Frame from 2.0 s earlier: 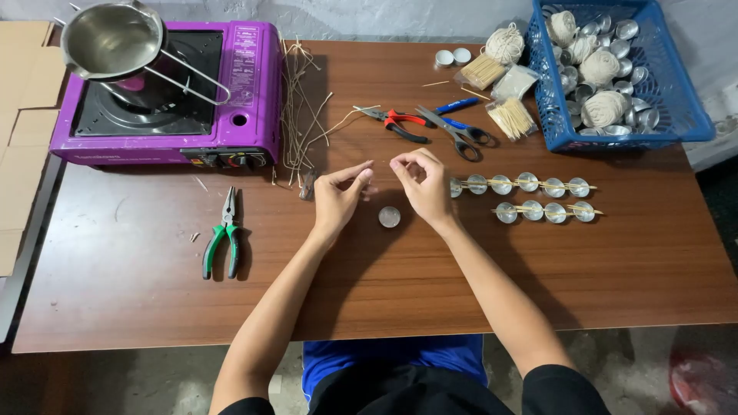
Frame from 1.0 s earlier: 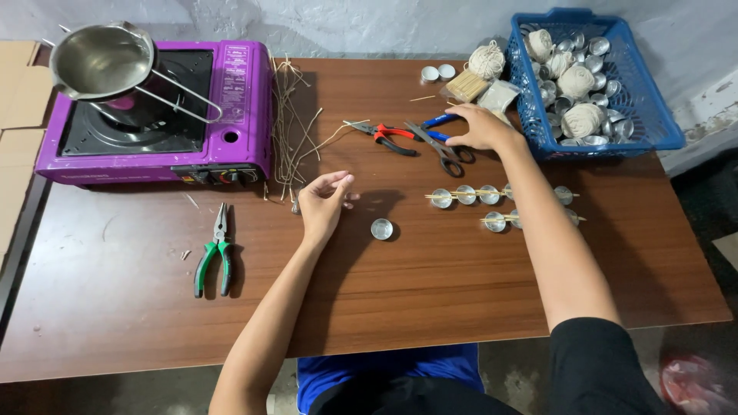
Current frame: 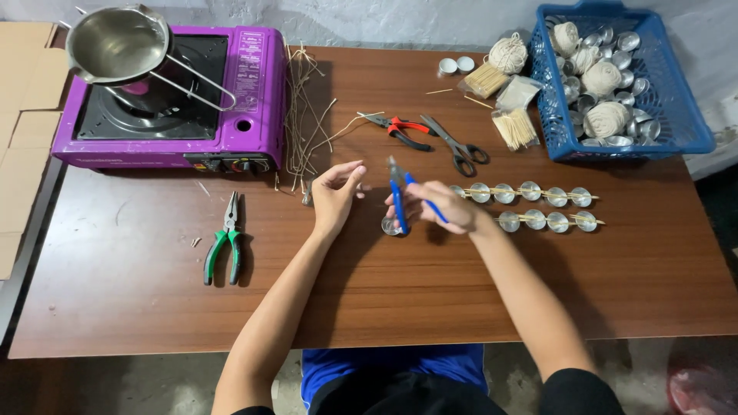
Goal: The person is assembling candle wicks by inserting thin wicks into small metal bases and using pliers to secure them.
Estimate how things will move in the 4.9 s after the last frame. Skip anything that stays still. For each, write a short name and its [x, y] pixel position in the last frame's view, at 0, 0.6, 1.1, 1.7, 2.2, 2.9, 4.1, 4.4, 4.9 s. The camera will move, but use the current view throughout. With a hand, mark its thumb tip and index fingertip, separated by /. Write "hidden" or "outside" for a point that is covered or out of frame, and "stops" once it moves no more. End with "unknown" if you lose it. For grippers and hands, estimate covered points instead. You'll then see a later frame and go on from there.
blue-handled cutters: [406, 194] [391, 206] [390, 204] [389, 203] [394, 193] [398, 195] [477, 115] [477, 122] [477, 122]
left hand: [365, 168]/[360, 161] [370, 175]/[367, 166] [373, 175]/[369, 167] [372, 175]/[368, 167] [373, 178]/[368, 170] [367, 173]/[364, 166] [369, 176]/[359, 169] [399, 204]/[388, 194] [389, 196]/[375, 193]
right hand: [408, 187]/[391, 205] [392, 194]/[378, 217] [388, 192]/[381, 216] [387, 192]/[384, 216] [386, 192]/[396, 220] [396, 184]/[395, 208] [466, 128]/[491, 110] [465, 132]/[485, 109] [485, 135]/[488, 125]

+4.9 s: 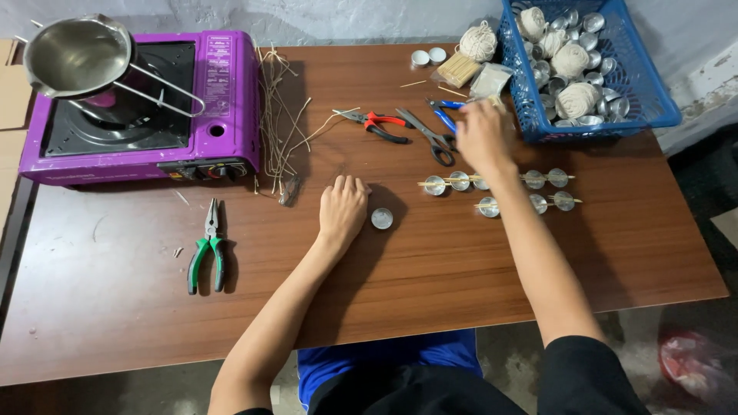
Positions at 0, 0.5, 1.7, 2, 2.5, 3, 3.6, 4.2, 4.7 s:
pair of wooden toothpicks: hidden hidden hidden [496, 133] [497, 134] [501, 138] [437, 162] [378, 187] [379, 189]
left hand: [369, 193]/[355, 191] [357, 193]/[349, 194] [359, 186]/[347, 190] [360, 186]/[347, 189] [360, 186]/[347, 188] [362, 184]/[352, 184] [367, 183]/[371, 181] [379, 189]/[378, 185] [381, 191]/[380, 187]
right hand: [459, 125]/[461, 115] [498, 137]/[500, 135] [493, 134]/[496, 135] [496, 139]/[498, 138] [502, 147]/[503, 144] [517, 150]/[514, 148] [452, 176]/[452, 174] [390, 202]/[389, 198] [381, 192]/[378, 191]

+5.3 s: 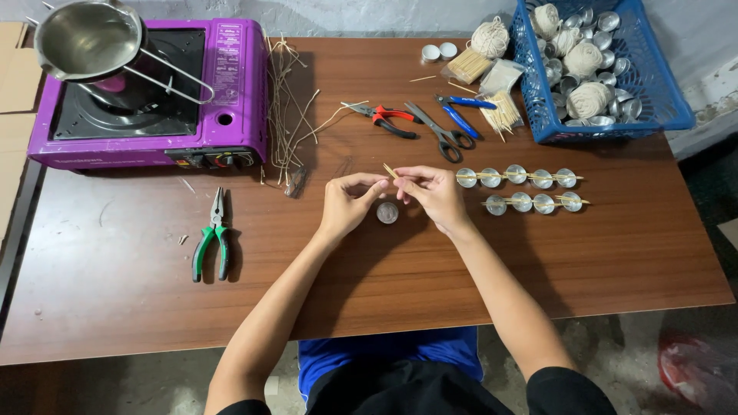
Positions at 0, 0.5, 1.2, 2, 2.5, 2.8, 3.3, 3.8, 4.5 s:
pair of wooden toothpicks: [392, 173] [389, 178] [388, 180] [388, 180] [383, 179] [383, 180] [385, 178] [387, 179] [383, 194]
left hand: [391, 183]/[392, 177] [390, 182]/[388, 177] [394, 186]/[393, 181] [391, 187]/[379, 178] [387, 181]/[372, 172] [388, 182]/[371, 171] [387, 180]/[354, 177] [384, 189]/[364, 181] [384, 189]/[384, 179]
right hand: [396, 180]/[394, 170] [394, 187]/[390, 177] [395, 188]/[392, 179] [395, 185]/[390, 176] [394, 184]/[385, 179] [394, 185]/[386, 177] [394, 184]/[389, 173] [398, 180]/[389, 173] [388, 192]/[383, 192]

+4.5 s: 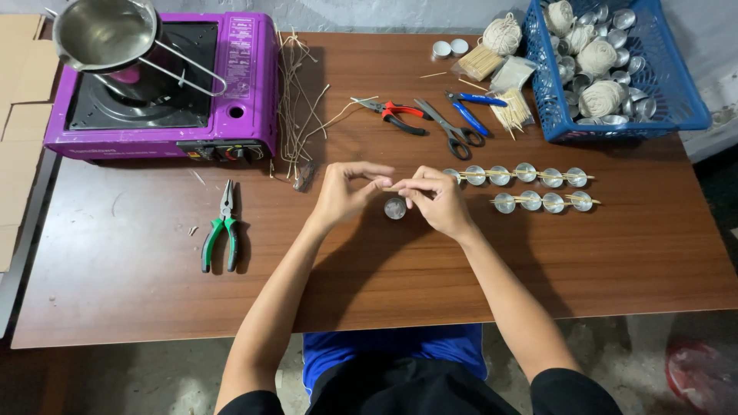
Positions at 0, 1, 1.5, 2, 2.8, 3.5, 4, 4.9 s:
pair of wooden toothpicks: [392, 189] [393, 190] [394, 181] [397, 179] [394, 200] [401, 175] [398, 181] [396, 183]
left hand: [393, 183]/[393, 174] [380, 179]/[373, 183] [393, 185]/[391, 182] [393, 184]/[390, 181] [383, 198]/[374, 203] [398, 184]/[398, 180] [400, 186]/[399, 179] [394, 184]/[393, 182]
right hand: [397, 186]/[392, 187] [408, 191]/[401, 191] [403, 182]/[399, 180] [403, 183]/[401, 177] [399, 199]/[394, 198] [404, 180]/[404, 175] [401, 185]/[403, 180] [399, 186]/[399, 182]

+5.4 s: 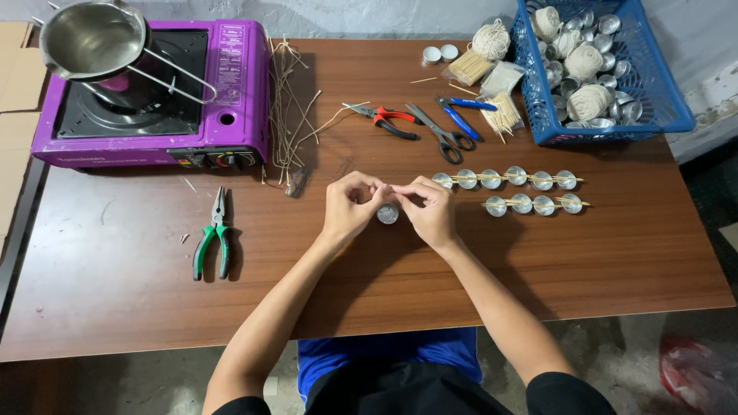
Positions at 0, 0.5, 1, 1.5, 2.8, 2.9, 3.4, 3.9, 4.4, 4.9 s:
red and black pliers: [381, 115] [381, 115] [380, 115] [390, 123] [397, 186] [397, 187] [393, 190] stops
pair of wooden toothpicks: [389, 188] [371, 179] [351, 155] [352, 153] [366, 163] stops
left hand: [386, 187]/[385, 186] [363, 168]/[364, 167] [350, 165]/[349, 155] [348, 161]/[347, 150] [362, 170]/[354, 150] [362, 170]/[353, 149] [361, 171]/[352, 150] [362, 165]/[356, 154] [360, 163]/[360, 160] [366, 165]/[365, 160]
right hand: [394, 192]/[390, 187] [376, 187]/[383, 172] [383, 132]/[400, 116] [393, 134]/[411, 138] [406, 203]/[419, 204] [404, 203]/[417, 204] [402, 204]/[410, 204] [386, 198]/[399, 204] stops

